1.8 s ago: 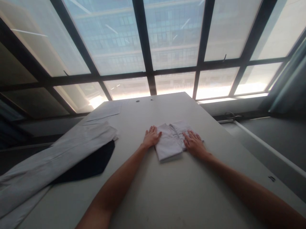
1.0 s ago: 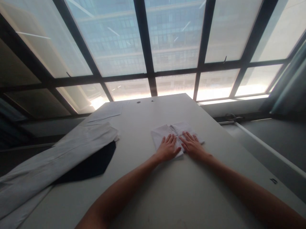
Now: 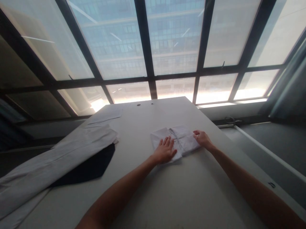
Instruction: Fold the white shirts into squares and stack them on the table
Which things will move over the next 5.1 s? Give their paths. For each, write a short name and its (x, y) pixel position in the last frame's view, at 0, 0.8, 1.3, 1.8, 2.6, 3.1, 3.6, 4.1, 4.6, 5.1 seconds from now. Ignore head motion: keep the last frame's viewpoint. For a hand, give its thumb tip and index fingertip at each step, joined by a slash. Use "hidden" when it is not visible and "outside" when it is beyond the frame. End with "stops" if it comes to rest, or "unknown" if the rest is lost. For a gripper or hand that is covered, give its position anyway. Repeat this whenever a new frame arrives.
folded white shirt: (176, 141) (177, 144) (172, 148) (166, 152) stops
left hand: (177, 150)/(174, 140) (183, 151)/(179, 141) (172, 148)/(173, 140) (157, 139)/(161, 139) (153, 140)/(152, 132) (159, 142)/(157, 136) (156, 141)/(157, 135) (155, 138)/(154, 134) (163, 143)/(163, 137) (176, 156)/(170, 142)
right hand: (194, 135)/(193, 132) (190, 136)/(186, 134) (175, 132)/(172, 130) (159, 138)/(158, 139) (162, 138)/(160, 133) (164, 139)/(162, 134) (152, 178)/(149, 159) (151, 199)/(146, 176) (165, 151)/(163, 143) (172, 143)/(167, 138)

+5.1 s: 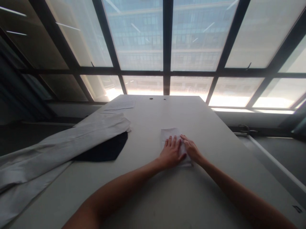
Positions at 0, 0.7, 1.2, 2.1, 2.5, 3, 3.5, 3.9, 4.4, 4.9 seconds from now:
folded white shirt: (175, 148) (175, 149) (183, 139) (182, 139) (182, 139) (182, 138) (199, 125) (203, 116) stops
left hand: (186, 155)/(181, 139) (176, 141)/(178, 135) (166, 132)/(166, 135) (173, 132)/(171, 126) (159, 130)/(160, 127) (157, 130)/(159, 128) (160, 131)/(161, 130) (161, 132)/(162, 130) stops
right hand: (184, 141)/(178, 135) (184, 144)/(178, 139) (189, 149)/(186, 150) (190, 133)/(193, 129) (204, 131)/(205, 128) (176, 144)/(174, 144) (197, 130)/(195, 131) (203, 119)/(201, 121) (194, 120)/(196, 116) (194, 120)/(200, 117)

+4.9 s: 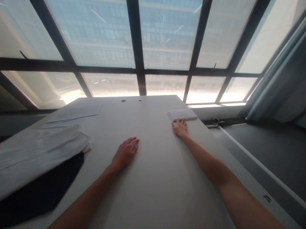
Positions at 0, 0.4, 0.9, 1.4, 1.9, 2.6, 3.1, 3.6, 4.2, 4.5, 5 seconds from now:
left hand: (137, 146)/(138, 140) (137, 146)/(138, 140) (137, 146)/(139, 140) (138, 146)/(139, 140) (137, 145)/(140, 140) (139, 147)/(140, 142) (139, 149)/(140, 142) (139, 150)/(140, 143) (139, 151)/(141, 144) (129, 170)/(134, 159) (113, 182)/(119, 170)
right hand: (173, 123)/(179, 119) (174, 120)/(180, 117) (174, 122)/(177, 117) (171, 121)/(175, 117) (172, 126)/(174, 122) (164, 143)/(165, 136) (151, 156)/(149, 148) (152, 155)/(150, 147) (158, 149)/(157, 143) stops

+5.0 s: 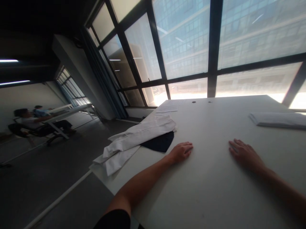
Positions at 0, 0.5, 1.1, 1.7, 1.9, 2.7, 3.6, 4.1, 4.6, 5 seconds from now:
white long-sleeved shirt: (141, 135) (139, 136) (137, 133) (153, 138) (155, 138) (162, 139) (216, 150) (216, 156) (212, 148) (212, 152)
left hand: (191, 153)/(194, 148) (153, 138)/(151, 130) (145, 127)/(145, 128) (171, 141)/(170, 140) unknown
right hand: (231, 148)/(229, 143) (231, 148)/(230, 143) (232, 149)/(230, 143) (231, 148)/(230, 143) (231, 148)/(229, 143) (230, 147)/(229, 142) (242, 140)/(238, 136) (232, 130)/(229, 128) (231, 110)/(225, 111) (217, 121)/(218, 116)

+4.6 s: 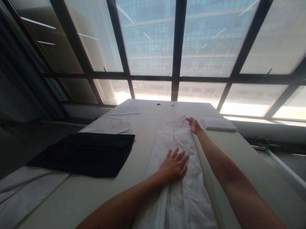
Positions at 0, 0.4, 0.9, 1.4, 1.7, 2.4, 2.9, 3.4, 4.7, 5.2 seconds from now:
white long-sleeved shirt: (174, 165) (174, 169) (175, 165) (180, 154) (179, 156) (170, 154) (169, 153) (172, 154) (175, 155) (175, 155)
left hand: (188, 168)/(190, 157) (188, 167)/(190, 157) (187, 160)/(190, 152) (178, 143)/(179, 137) (179, 153)/(176, 144) (146, 136)/(152, 132) (149, 145)/(151, 140) (165, 151)/(166, 144) (161, 154)/(163, 145) (164, 154)/(163, 145)
right hand: (189, 116)/(185, 118) (178, 127)/(179, 122) (182, 130)/(182, 126) (184, 149)/(185, 142) (183, 150)/(185, 143) (182, 150)/(184, 142) (183, 150)/(184, 141) (191, 144)/(187, 137) (190, 153)/(193, 144) (190, 157)/(192, 147)

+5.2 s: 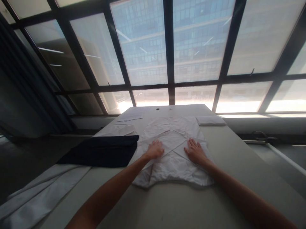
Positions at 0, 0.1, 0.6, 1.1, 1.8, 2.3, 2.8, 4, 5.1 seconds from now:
left hand: (164, 148)/(163, 142) (174, 143)/(174, 137) (183, 132)/(184, 128) (115, 132)/(118, 133) (150, 146)/(152, 142) (158, 151)/(158, 145) (157, 150)/(158, 145) (157, 149)/(158, 144) (164, 165)/(164, 163)
right hand: (186, 148)/(187, 141) (186, 148)/(188, 141) (186, 147)/(187, 140) (187, 148)/(187, 142) (176, 139)/(175, 138) (160, 129)/(160, 131) (203, 121)/(200, 120) (232, 143)/(232, 138) (196, 151)/(193, 149)

